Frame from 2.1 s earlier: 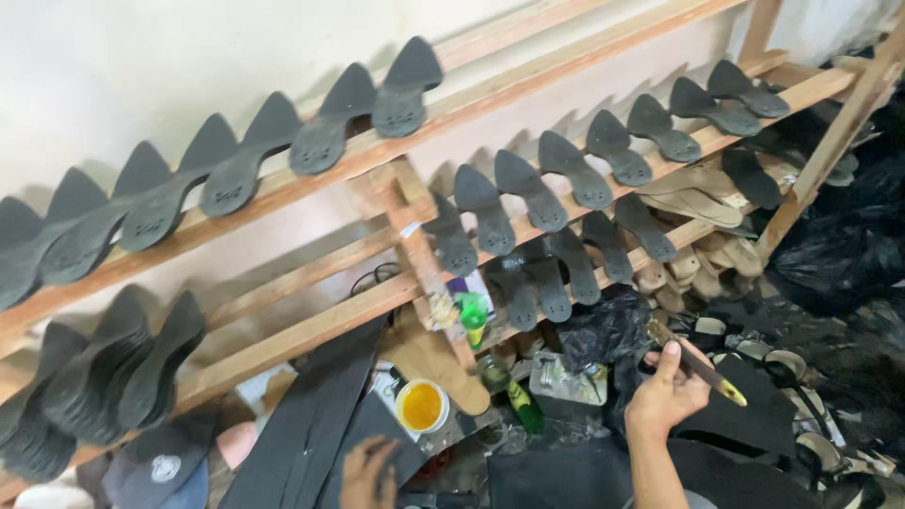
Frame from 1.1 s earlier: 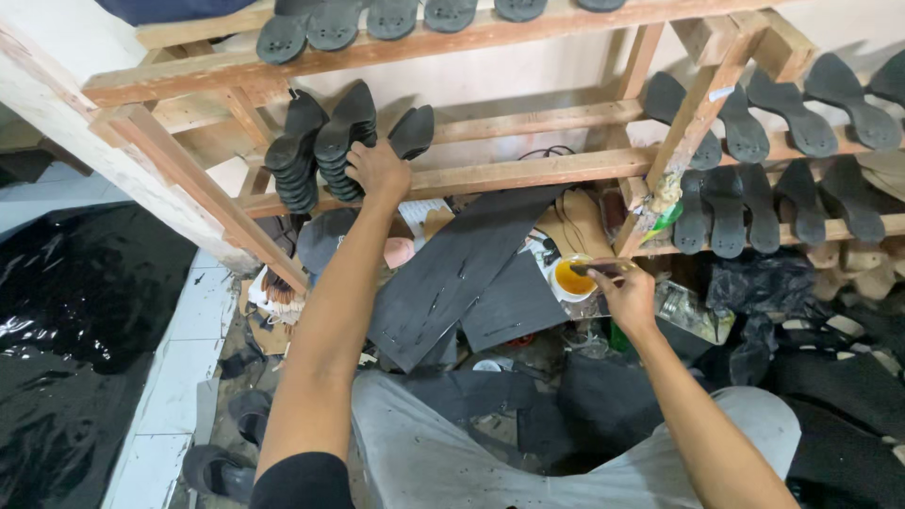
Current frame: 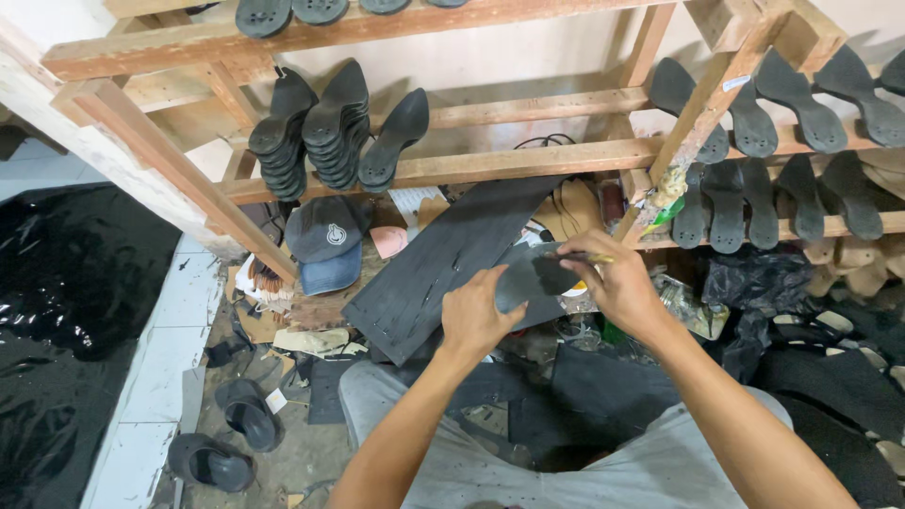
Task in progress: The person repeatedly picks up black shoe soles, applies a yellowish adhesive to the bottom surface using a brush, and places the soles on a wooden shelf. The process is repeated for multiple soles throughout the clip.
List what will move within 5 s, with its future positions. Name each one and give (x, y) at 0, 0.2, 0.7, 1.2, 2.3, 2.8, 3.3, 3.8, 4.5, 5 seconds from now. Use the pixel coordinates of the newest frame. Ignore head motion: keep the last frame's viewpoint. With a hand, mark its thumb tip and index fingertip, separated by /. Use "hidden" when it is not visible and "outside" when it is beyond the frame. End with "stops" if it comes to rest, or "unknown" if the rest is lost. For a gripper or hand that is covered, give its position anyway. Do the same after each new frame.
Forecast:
glue brush with yellow-tipped handle: (583, 259) (571, 254) (579, 264) (567, 230) (586, 224) (747, 287) (800, 407) (744, 395) (744, 325) (619, 284)
black pointed shoe sole: (526, 279) (528, 280) (510, 252) (512, 257) (520, 256) (593, 291) (833, 224) (854, 200) outside outside
left hand: (524, 306)/(504, 268) (528, 306)/(509, 267) (501, 287)/(474, 253) (505, 292)/(474, 257) (514, 289)/(484, 257) (572, 331)/(549, 293) (797, 276)/(782, 236) (890, 223)/(853, 216) (453, 229)/(461, 209) (404, 163)/(383, 152)
right hand: (572, 264)/(571, 248) (559, 263)/(555, 246) (563, 273)/(562, 261) (561, 236)/(557, 217) (588, 221)/(589, 208) (722, 280)/(728, 273) (801, 387)/(800, 386) (743, 374)/(740, 374) (729, 307)/(732, 306) (602, 283)/(605, 276)

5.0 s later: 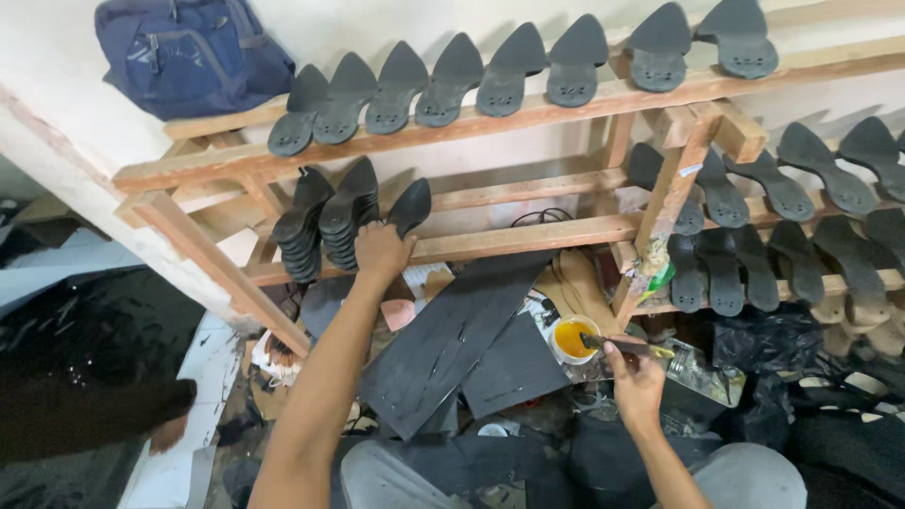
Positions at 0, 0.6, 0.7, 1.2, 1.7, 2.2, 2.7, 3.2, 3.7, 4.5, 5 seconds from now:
glue brush with yellow-tipped handle: (626, 346) (595, 331) (596, 336) (633, 304) (552, 326) (552, 311) (546, 319) (556, 314) (583, 330) (834, 412) (850, 427)
black pointed shoe sole: (402, 216) (481, 274) (493, 316) (513, 358) (526, 351) (519, 324) (511, 314) (517, 312) (521, 320) (695, 344) (755, 263)
left hand: (412, 237)/(393, 228) (473, 328)/(455, 293) (490, 366)/(463, 335) (509, 395)/(480, 365) (530, 376)/(506, 339) (516, 359)/(484, 323) (508, 351)/(475, 319) (514, 348)/(479, 317) (522, 352)/(487, 323) (672, 400)/(651, 344) (751, 312)/(727, 276)
right hand: (609, 346)/(612, 339) (588, 338)/(587, 331) (590, 338)/(589, 331) (608, 323)/(609, 313) (551, 337)/(542, 320) (544, 319)/(547, 307) (560, 320)/(543, 298) (553, 327)/(554, 317) (585, 342)/(571, 316) (818, 386)/(821, 384) (836, 400)/(838, 398)

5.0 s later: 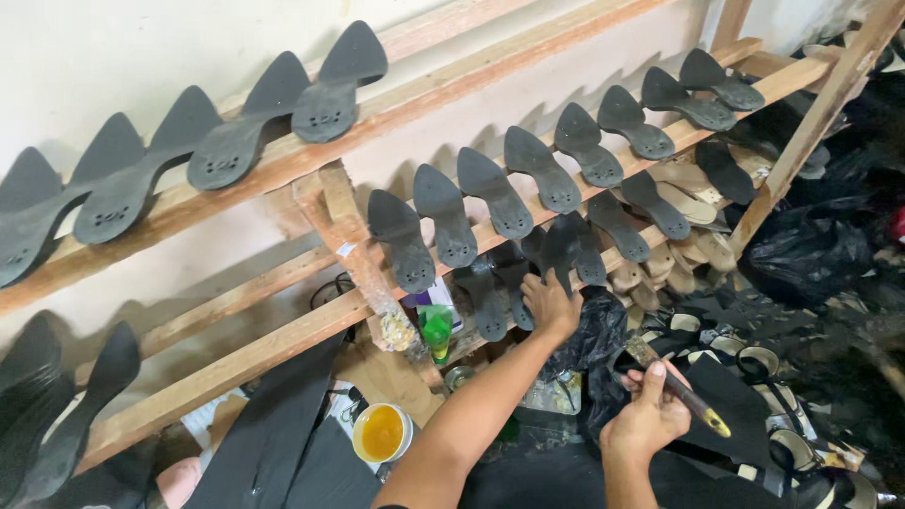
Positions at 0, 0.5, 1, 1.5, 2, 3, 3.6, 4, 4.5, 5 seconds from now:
glue brush with yellow-tipped handle: (679, 387) (664, 379) (600, 372) (445, 387) (437, 399) (364, 460) (380, 417) (373, 450) (399, 410) (489, 347)
black pointed shoe sole: (85, 407) (85, 407) (85, 407) (146, 366) (303, 506) (317, 497) (322, 485) (318, 468) (321, 468) (403, 465)
left hand: (580, 295)/(549, 268) (583, 300)/(554, 270) (185, 432)/(157, 412) (188, 376)/(156, 379) outside (359, 505)/(321, 468) (363, 493)/(318, 464) (365, 484)/(320, 456) (367, 481)/(324, 455) (423, 490)/(396, 454)
right hand: (660, 366)/(662, 361) (644, 358)/(645, 354) (570, 362)/(578, 355) (439, 399)/(440, 386) (432, 408)/(431, 396) (369, 470)/(350, 461) (384, 424)/(362, 411) (380, 435)/(385, 432) (397, 406)/(396, 394) (496, 356)/(497, 346)

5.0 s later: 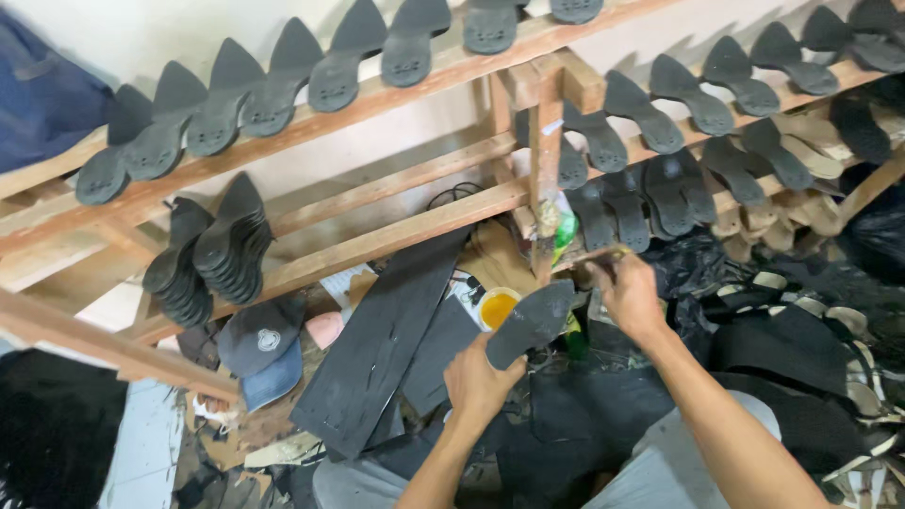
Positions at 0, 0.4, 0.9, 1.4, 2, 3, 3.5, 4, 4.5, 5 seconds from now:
glue brush with yellow-tipped handle: (594, 257) (775, 315) (759, 333) (739, 306) (615, 305) (589, 331) (583, 330) (593, 338) (528, 287) (533, 291)
black pointed shoe sole: (530, 322) (639, 251) (687, 174) (704, 173) stops
black pointed shoe sole: (228, 222) (228, 222) (228, 222) (228, 222) (228, 222) (255, 210) (310, 182) (318, 198) (426, 340) (489, 375)
small stack of black shoe soles: hidden hidden hidden hidden (242, 236) (264, 216) (317, 189) (324, 205) (305, 232) (305, 232)
left hand: (521, 362)/(497, 333) (625, 299)/(599, 262) (704, 196)/(667, 186) (567, 347)/(571, 320) (265, 304)/(247, 282) (283, 228)/(248, 215) (321, 216)/(293, 197) (333, 217)/(303, 211) (441, 378)/(425, 364) (497, 413)/(468, 391)
right hand: (599, 266)/(602, 258) (754, 296)/(758, 295) (752, 316)/(750, 312) (720, 288)/(722, 284) (599, 305)/(599, 296) (571, 332)/(571, 323) (565, 332)/(564, 321) (577, 335)/(574, 326) (524, 295)/(524, 286) (529, 297)/(530, 291)

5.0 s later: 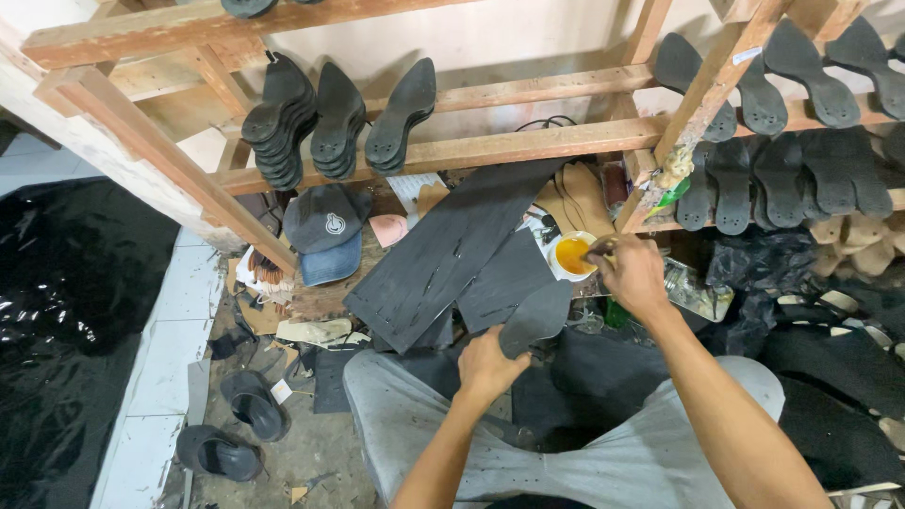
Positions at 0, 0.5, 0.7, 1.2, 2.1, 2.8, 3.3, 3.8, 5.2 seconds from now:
glue brush with yellow-tipped handle: (601, 250) (646, 230) (583, 277) (564, 277) (563, 242) (590, 219) (588, 227) (641, 266) (620, 276)
black pointed shoe sole: (534, 318) (539, 310) (532, 289) (537, 283) (518, 255) (517, 260) (517, 264) (546, 133) (619, 90)
left hand: (528, 355)/(504, 328) (531, 347)/(505, 314) (524, 320)/(502, 284) (530, 313)/(509, 274) (510, 291)/(477, 256) (510, 298)/(481, 267) (514, 300)/(483, 269) (566, 194)/(519, 153) (409, 129)/(388, 124)
right hand: (595, 255)/(597, 249) (612, 248)/(613, 238) (576, 278)/(576, 261) (567, 286)/(547, 263) (560, 238)/(556, 221) (576, 219)/(584, 211) (571, 235)/(575, 226) (623, 264)/(627, 258) (599, 276)/(604, 266)

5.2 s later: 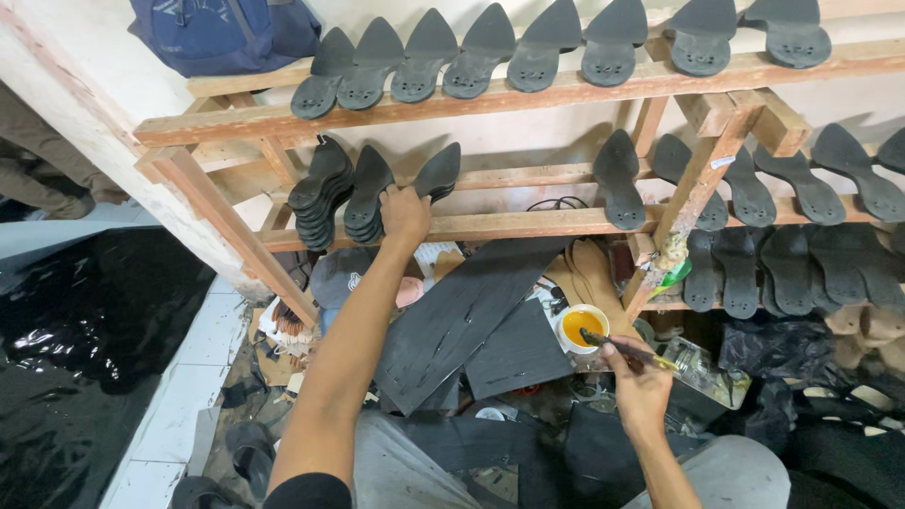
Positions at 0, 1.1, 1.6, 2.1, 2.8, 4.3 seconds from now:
glue brush with yellow-tipped handle: (628, 351) (609, 327) (583, 331) (558, 342) (556, 290) (577, 304)
black pointed shoe sole: (430, 178) (509, 372) (527, 346) (519, 335) (511, 331) (512, 313)
left hand: (430, 200)/(412, 194) (506, 409)/(475, 379) (519, 382)/(499, 339) (518, 373)/(496, 331) (515, 364)/(488, 325) (504, 353)/(476, 321)
right hand: (607, 349)/(612, 340) (603, 330)/(604, 322) (568, 337)/(566, 320) (567, 354)/(545, 334) (541, 300)/(547, 291) (570, 302)/(568, 283)

